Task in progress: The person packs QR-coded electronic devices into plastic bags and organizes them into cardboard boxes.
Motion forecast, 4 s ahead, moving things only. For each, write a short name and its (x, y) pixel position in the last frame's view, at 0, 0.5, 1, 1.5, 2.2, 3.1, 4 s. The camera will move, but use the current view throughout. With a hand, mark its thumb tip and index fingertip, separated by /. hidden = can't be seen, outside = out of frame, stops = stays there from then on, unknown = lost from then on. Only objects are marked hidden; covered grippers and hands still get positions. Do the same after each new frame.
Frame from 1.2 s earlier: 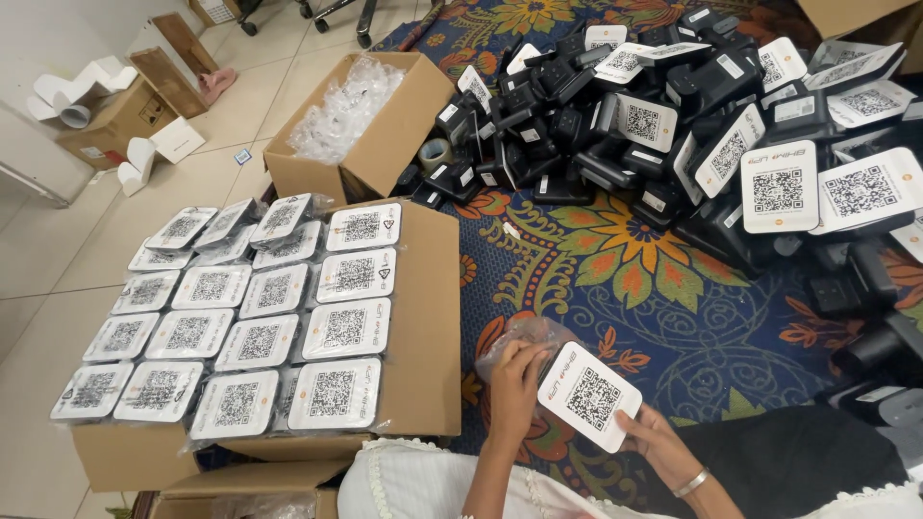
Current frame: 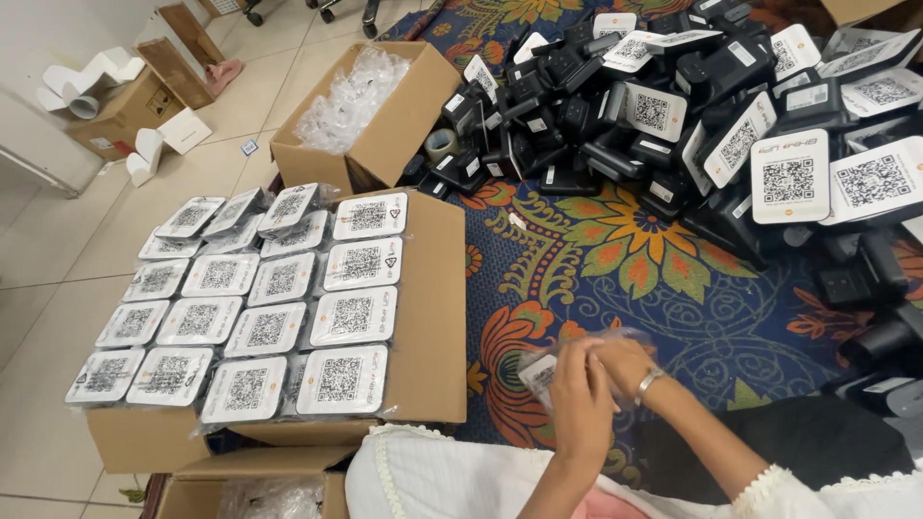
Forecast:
white and black QR code device: (555, 378) (565, 394) (565, 394) (565, 394) (563, 394) (525, 316) (338, 165)
clear plastic bag: (574, 360) (571, 377) (564, 359) (566, 367) (566, 381) (532, 316) (344, 167)
left hand: (593, 357)/(597, 343) (525, 351)/(566, 311) (511, 307)/(506, 274) (538, 343)/(548, 337) (545, 345)/(535, 341) (498, 319)/(488, 312) (342, 194)/(329, 188)
right hand: (595, 375)/(598, 369) (635, 354)/(589, 335) (641, 313)/(642, 294) (588, 358)/(586, 339) (558, 351)/(566, 352) (555, 319)/(571, 296) (354, 197)/(364, 167)

